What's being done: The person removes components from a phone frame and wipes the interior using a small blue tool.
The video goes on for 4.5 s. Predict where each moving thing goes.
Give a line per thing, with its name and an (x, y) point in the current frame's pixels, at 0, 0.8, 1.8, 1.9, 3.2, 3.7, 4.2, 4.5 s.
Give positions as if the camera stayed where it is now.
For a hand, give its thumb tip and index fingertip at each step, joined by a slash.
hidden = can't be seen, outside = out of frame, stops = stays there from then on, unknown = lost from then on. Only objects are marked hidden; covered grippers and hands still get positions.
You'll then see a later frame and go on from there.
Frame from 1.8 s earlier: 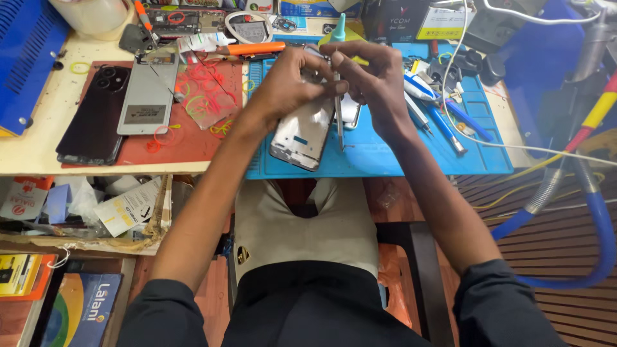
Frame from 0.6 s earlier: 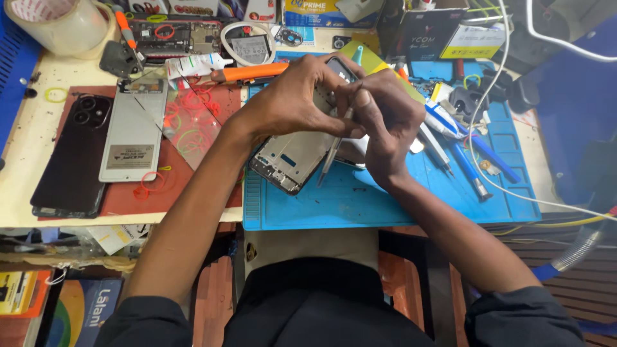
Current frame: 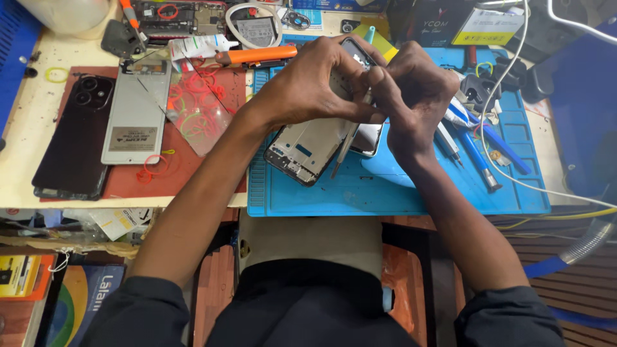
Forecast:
silver phone mid-frame with black rim: (322, 118) (327, 119) (319, 132) (317, 131) (315, 139) (332, 131) (353, 137) (355, 139)
slim metal precision knife: (351, 135) (375, 133) (366, 127) (365, 127) (366, 125) (397, 108) (403, 118) (391, 126)
left hand: (376, 123)/(357, 108) (373, 113)/(376, 98) (360, 113)/(362, 97) (359, 111)/(361, 95) (356, 114)/(351, 97) (350, 106)/(364, 48) (347, 109)/(360, 66) (347, 118)/(355, 83)
right hand: (375, 74)/(383, 92) (382, 65)/(380, 88) (362, 64)/(370, 82) (360, 61)/(363, 74) (350, 83)/(369, 41) (406, 55)/(403, 60) (396, 82)/(389, 45) (373, 91)/(376, 75)

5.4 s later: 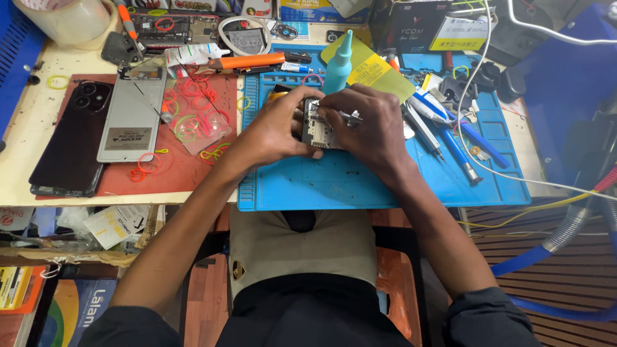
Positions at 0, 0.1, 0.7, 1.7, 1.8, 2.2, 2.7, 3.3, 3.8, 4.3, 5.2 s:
slim metal precision knife: (351, 119) (350, 117) (355, 115) (345, 120) (345, 120) (343, 130) (359, 133) (355, 136) stops
left hand: (321, 156)/(324, 99) (322, 156)/(321, 99) (317, 155)/(314, 100) (315, 159)/(314, 107) (316, 159)/(313, 107) (319, 161)/(315, 108) stops
right hand: (325, 112)/(325, 103) (326, 111)/(325, 103) (328, 112)/(327, 101) (323, 117)/(318, 106) (320, 117)/(318, 107) (322, 115)/(316, 106) (322, 121)/(311, 112) stops

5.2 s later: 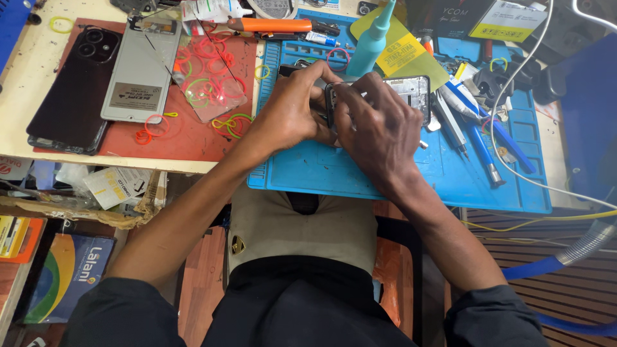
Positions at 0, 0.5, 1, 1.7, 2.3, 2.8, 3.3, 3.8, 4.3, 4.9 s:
silver phone mid-frame with black rim: (378, 104) (377, 102) (377, 105) (378, 105) (382, 108) (380, 110) (382, 110) (382, 110) (379, 110) (379, 119)
slim metal precision knife: (380, 126) (379, 126) (380, 124) (379, 118) (383, 116) (386, 113) (384, 114) (384, 115) (388, 115) (392, 101)
left hand: (339, 139)/(340, 89) (336, 135)/(337, 85) (340, 141)/(338, 85) (342, 139)/(342, 86) (343, 143)/(346, 86) (336, 138)/(351, 84) (337, 144)/(351, 86) (338, 142)/(351, 89) (336, 142)/(351, 85) (335, 147)/(356, 85)
right hand: (344, 99)/(336, 90) (338, 106)/(335, 100) (345, 101)/(340, 89) (343, 103)/(335, 97) (347, 96)/(340, 88) (345, 107)/(337, 100) (348, 97)/(341, 88) (347, 95)/(339, 86) (345, 105)/(339, 101) (365, 85)/(362, 72)

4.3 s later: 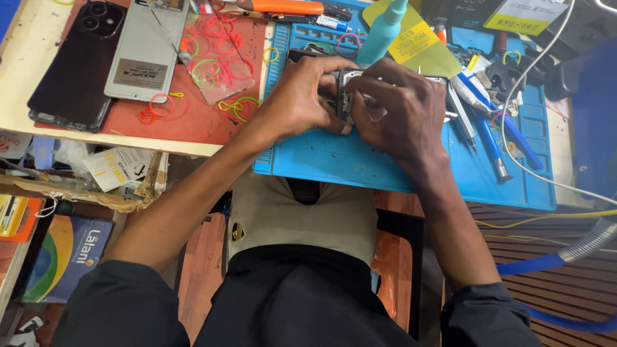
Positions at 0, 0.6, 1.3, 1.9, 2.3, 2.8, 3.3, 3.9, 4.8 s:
silver phone mid-frame with black rim: (391, 99) (391, 108) (370, 121) (366, 110) (360, 86) (353, 70) (351, 63) stops
slim metal precision knife: (401, 104) (407, 89) (436, 81) (434, 80) (429, 76) (404, 81) hidden hidden (381, 108)
left hand: (345, 131)/(363, 72) (344, 136)/(368, 72) (331, 121)/(364, 93) (330, 123)/(385, 69) (329, 74)/(371, 54) (315, 22)/(371, 37) (304, 13)/(378, 22) (304, 15)/(379, 23) (307, 17)/(381, 28)
right hand: (356, 92)/(351, 87) (379, 71)/(377, 57) (409, 47)/(413, 34) (407, 51)/(413, 28) (408, 47)/(407, 26) (365, 74)/(364, 63) (346, 88)/(341, 81) (344, 91)/(339, 84) (344, 96)/(338, 91)

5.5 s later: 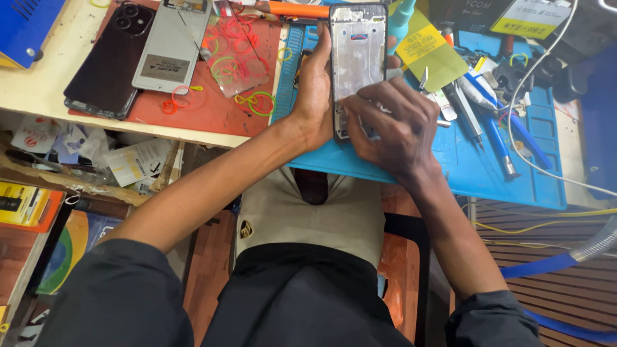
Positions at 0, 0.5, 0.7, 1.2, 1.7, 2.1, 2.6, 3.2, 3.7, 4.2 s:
slim metal precision knife: (397, 114) (397, 115) (394, 115) (396, 114) (398, 116) (399, 120) (397, 116) (399, 128) (394, 120) (395, 119)
right hand: (350, 105)/(346, 100) (354, 104)/(349, 99) (352, 105)/(347, 100) (354, 104)/(349, 99) (353, 108)/(348, 101) (352, 115)/(351, 109) (353, 107)/(347, 100) (351, 125)/(342, 119) (352, 110)/(344, 103) (353, 112)/(343, 105)

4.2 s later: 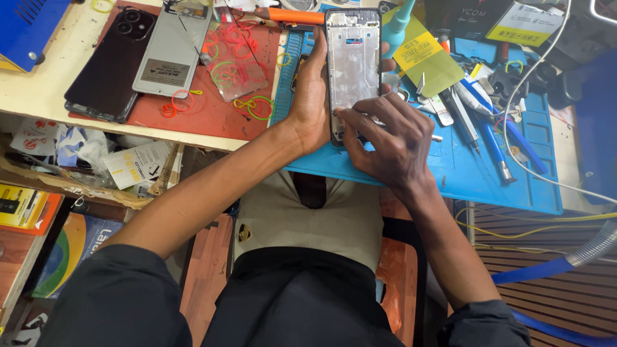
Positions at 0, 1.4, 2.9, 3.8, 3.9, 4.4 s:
slim metal precision knife: (390, 126) (395, 136) stops
right hand: (349, 119)/(340, 112) (348, 132)/(341, 129) (349, 139)/(338, 135) (349, 138)/(339, 136) (348, 138)/(339, 137) (347, 142)/(336, 142)

